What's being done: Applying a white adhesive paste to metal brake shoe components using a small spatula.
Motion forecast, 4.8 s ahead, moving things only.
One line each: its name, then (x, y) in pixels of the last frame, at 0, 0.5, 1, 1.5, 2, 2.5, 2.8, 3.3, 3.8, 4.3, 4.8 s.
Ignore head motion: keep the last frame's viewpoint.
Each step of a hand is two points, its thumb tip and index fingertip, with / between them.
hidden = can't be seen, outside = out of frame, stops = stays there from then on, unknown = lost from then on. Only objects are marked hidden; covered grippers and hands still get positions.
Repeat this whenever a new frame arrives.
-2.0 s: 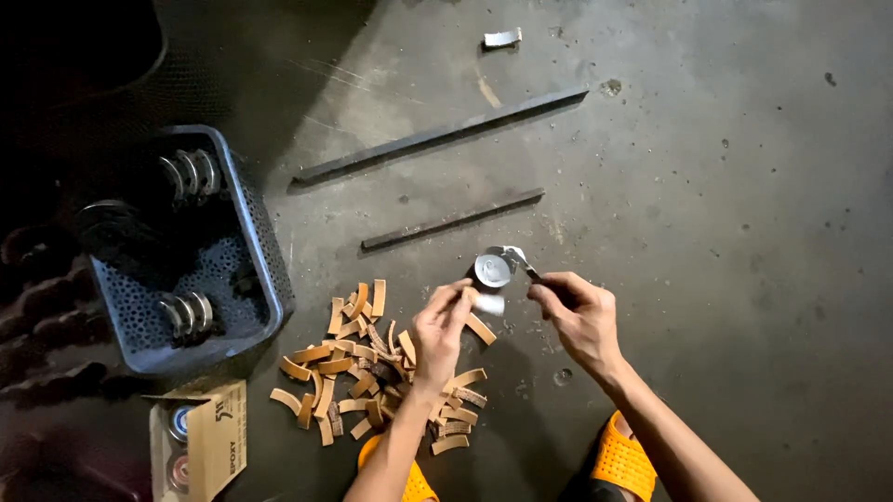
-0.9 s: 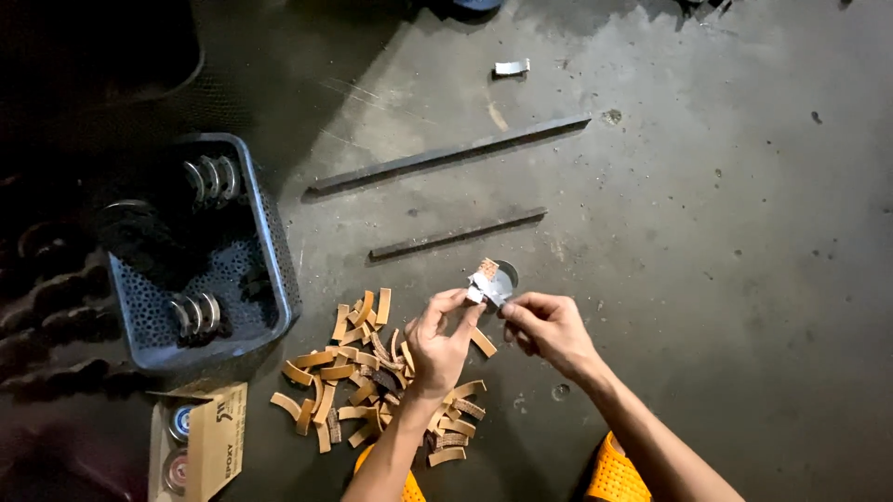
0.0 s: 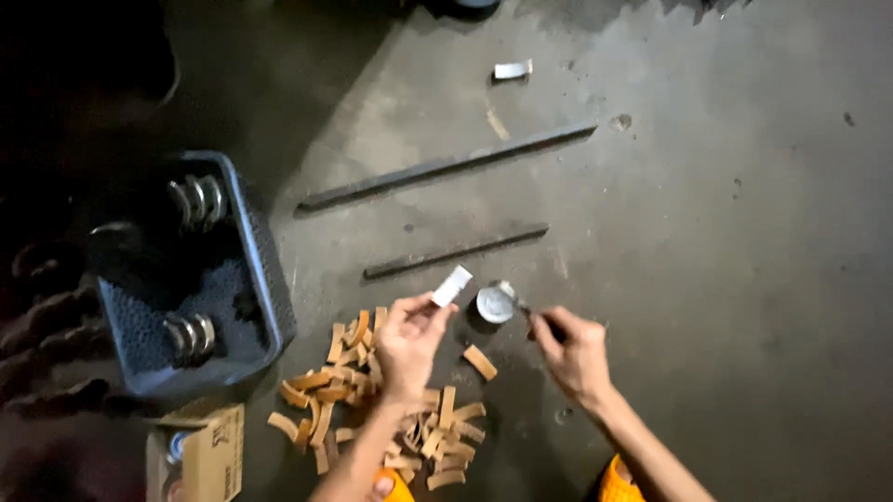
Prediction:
small metal spatula with black handle: (523, 308) (519, 322) (546, 336) (511, 320) (532, 334) (533, 369) (542, 370) (536, 371) (550, 360) (538, 383) (604, 306)
small curved brake lining pad: (451, 286) (558, 64) (542, 98) stops
curved metal brake shoe: hidden hidden hidden hidden (373, 326) (486, 355) (476, 350) (492, 360) (502, 391) (499, 365) (538, 141)
left hand: (447, 310)/(433, 295) (542, 81)/(537, 65) (170, 255)/(184, 263) (283, 321)/(273, 332) (385, 365)/(386, 338) (503, 404)/(496, 393) (493, 397)/(491, 383) (495, 411)/(490, 398) (489, 427)/(499, 408) (497, 412)/(506, 397) (540, 172)/(537, 180)
right hand: (533, 320)/(531, 324) (534, 338)/(532, 333) (555, 354)/(560, 340) (519, 332)/(527, 325) (541, 353)/(536, 341) (546, 382)/(539, 390) (562, 389)/(560, 384) (554, 387)/(553, 380) (563, 373)/(561, 381) (558, 373)/(551, 362) (607, 327)/(603, 318)

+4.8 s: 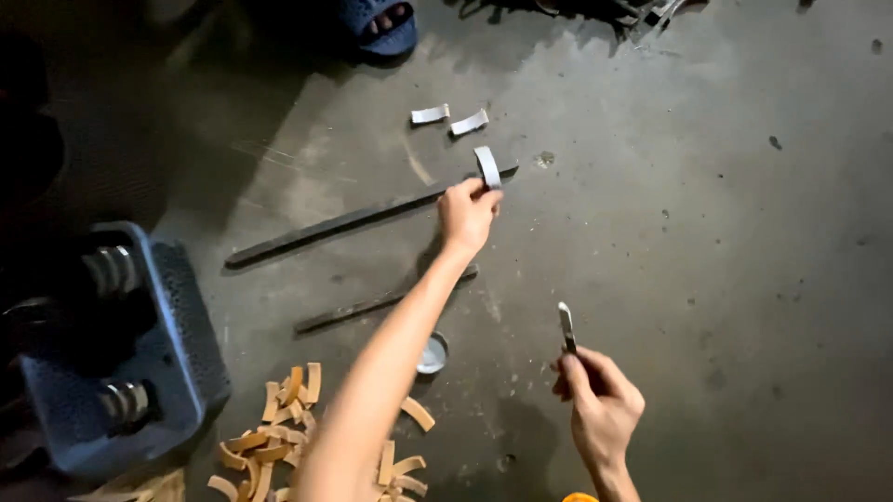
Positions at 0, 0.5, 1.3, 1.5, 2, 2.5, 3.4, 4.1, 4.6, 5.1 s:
small metal spatula with black handle: (568, 339) (544, 323) (353, 295) (367, 302) (411, 367) (425, 377) (447, 362) (575, 277) (576, 278) (450, 295)
curved metal brake shoe: hidden hidden hidden (183, 360) (296, 393) (301, 394) (338, 434) (482, 175) (511, 139) (504, 160)
left hand: (495, 199)/(493, 207) (488, 214)/(477, 215) (273, 342)/(270, 351) (221, 355)/(230, 355) (382, 409)/(381, 381) (387, 408)/(387, 390) (396, 432)/(404, 413) (490, 206)/(491, 207) (517, 179)/(513, 183) (221, 315)/(224, 321)
right hand: (571, 362)/(567, 351) (550, 349)/(549, 334) (366, 303)/(360, 299) (376, 308)/(372, 305) (422, 378)/(421, 387) (439, 388)/(441, 382) (457, 373)/(462, 383) (579, 291)/(565, 296) (579, 295)/(569, 297) (462, 310)/(461, 302)

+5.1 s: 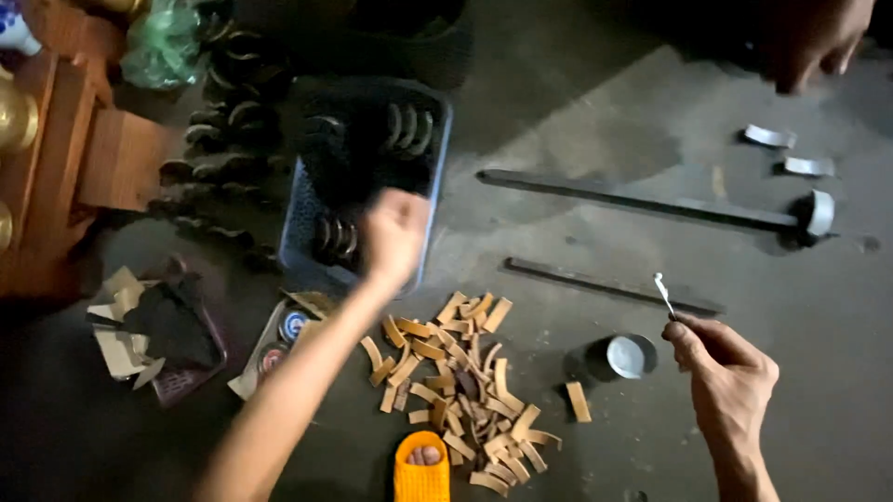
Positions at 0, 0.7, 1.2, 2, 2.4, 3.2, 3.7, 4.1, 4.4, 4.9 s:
small metal spatula with black handle: (670, 310) (668, 320) (721, 377) (719, 414) (731, 397) (687, 406) (710, 415) (717, 402) (705, 415) (704, 418)
curved metal brake shoe: hidden (321, 135) (664, 337) (698, 366) (702, 386) (688, 385) (683, 383) (682, 405) (679, 376) (680, 374)
left hand: (426, 209)/(426, 216) (323, 161)/(323, 162) (643, 395)/(654, 369) (666, 419)/(677, 393) (656, 426)/(678, 408) (651, 429)/(666, 415) (651, 431)/(658, 414) (638, 439)/(657, 426) (650, 427)/(662, 406) (652, 425)/(656, 406)
right hand: (679, 331)/(677, 322) (661, 335)/(668, 325) (734, 396)/(715, 399) (741, 436)/(741, 431) (749, 421)/(737, 413) (702, 423)/(690, 434) (726, 439)/(719, 435) (731, 421)/(718, 426) (720, 435)/(708, 425) (722, 439)/(724, 436)

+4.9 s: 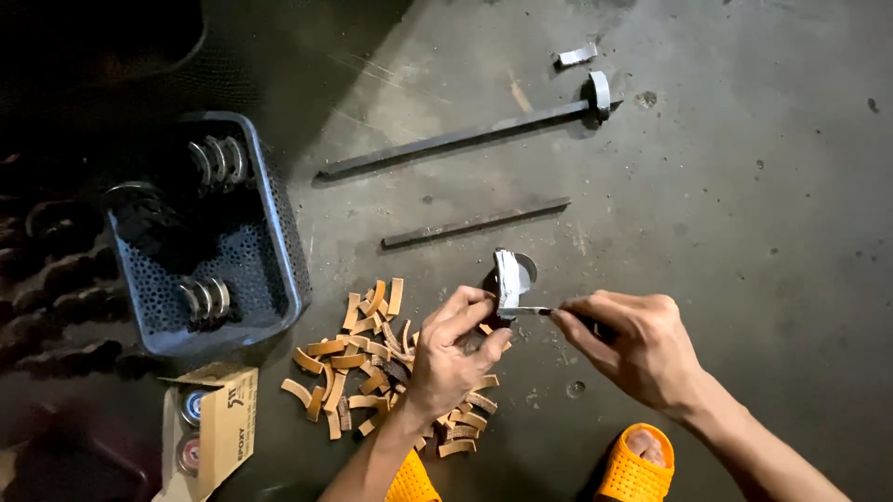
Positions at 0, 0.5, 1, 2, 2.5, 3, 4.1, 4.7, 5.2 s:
small metal spatula with black handle: (546, 311) (562, 287) (589, 237) (591, 260) (540, 290) (548, 292) (540, 312) (556, 295) (558, 309)
curved metal brake shoe: (507, 283) (522, 311) (520, 264) (564, 103) stops
curved metal brake shoe: hidden hidden hidden hidden hidden hidden (119, 218) (440, 287) (506, 282)
left hand: (508, 337)/(509, 318) (507, 357)/(517, 336) (515, 306)/(523, 289) (544, 169)/(539, 166) (522, 300)/(503, 241) (511, 316)/(482, 261) (84, 206)/(91, 214) (432, 305)/(432, 290) (522, 325)/(510, 309)
right hand: (562, 321)/(565, 319) (577, 294)/(573, 303) (596, 259)/(594, 249) (593, 276)/(594, 261) (549, 294)/(562, 303) (563, 306)/(564, 300) (554, 324)/(557, 301) (568, 305)/(558, 310) (570, 311)/(580, 336)

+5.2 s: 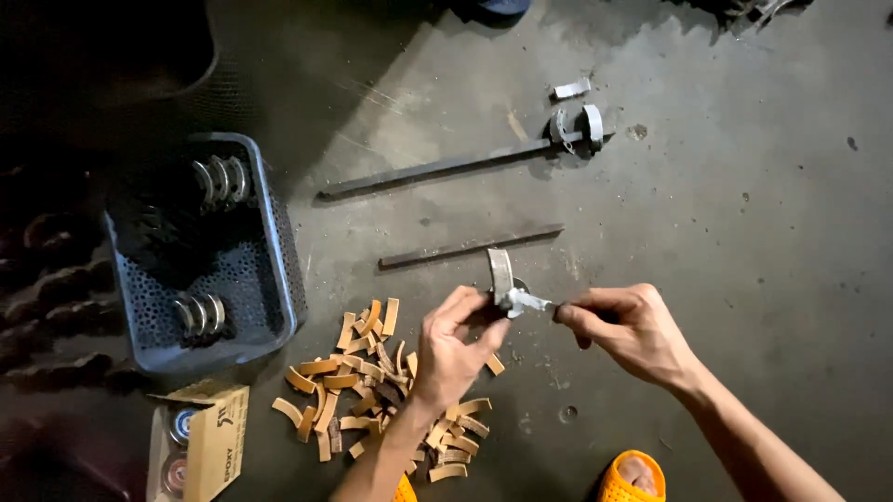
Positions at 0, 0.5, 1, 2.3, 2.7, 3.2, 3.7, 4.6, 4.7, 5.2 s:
small metal spatula with black handle: (550, 308) (554, 308) (557, 303) (606, 195) (550, 137) (561, 133) (556, 147) (343, 240) (360, 239) (476, 212)
curved metal brake shoe: (561, 130) (561, 130) (561, 130) (561, 130) (552, 112) (560, 112) (548, 112) stops
curved metal brake shoe: (501, 279) (505, 275) (521, 287) (521, 126) (529, 123) (531, 121) stops
curved metal brake shoe: hidden hidden hidden hidden hidden hidden hidden (145, 186) (121, 192) (343, 213)
left hand: (515, 323)/(505, 308) (515, 322)/(509, 309) (517, 334)/(523, 309) (521, 156)/(513, 142) (532, 154)/(521, 144) (534, 154)/(523, 141) (518, 170)/(518, 158) (156, 178)/(162, 199) (127, 186)/(144, 202) (352, 235)/(352, 227)
right hand: (561, 310)/(571, 335) (577, 317)/(572, 323) (574, 316)/(572, 314) (589, 208)/(598, 204) (551, 148)/(558, 143) (554, 147)/(562, 143) (551, 158)/(553, 150) (352, 249)/(343, 233) (367, 250)/(362, 236) (486, 220)/(484, 219)

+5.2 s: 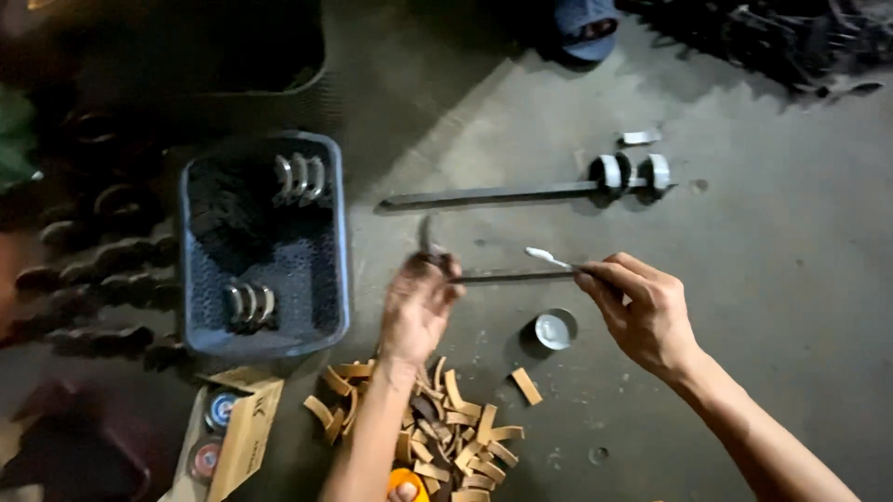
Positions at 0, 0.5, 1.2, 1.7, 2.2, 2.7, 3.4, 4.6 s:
small metal spatula with black handle: (569, 266) (575, 328) (583, 335) (591, 334) (597, 325) (577, 338) (558, 351) (568, 349)
curved metal brake shoe: (428, 244) (542, 297) (540, 303) (552, 316) (560, 339) (540, 311) (562, 179) (588, 177)
left hand: (433, 267)/(434, 260) (557, 347)/(550, 326) (554, 351)/(544, 330) (556, 362)/(551, 342) (545, 378)/(555, 354) (541, 355)/(543, 338) (565, 202)/(562, 191) (239, 189)/(226, 216)
right hand: (580, 276)/(577, 274) (588, 336)/(583, 352) (601, 345)/(597, 353) (606, 340)/(602, 351) (610, 337)/(605, 348) (604, 343)/(593, 333) (569, 370)/(561, 354) (574, 361)/(578, 356)

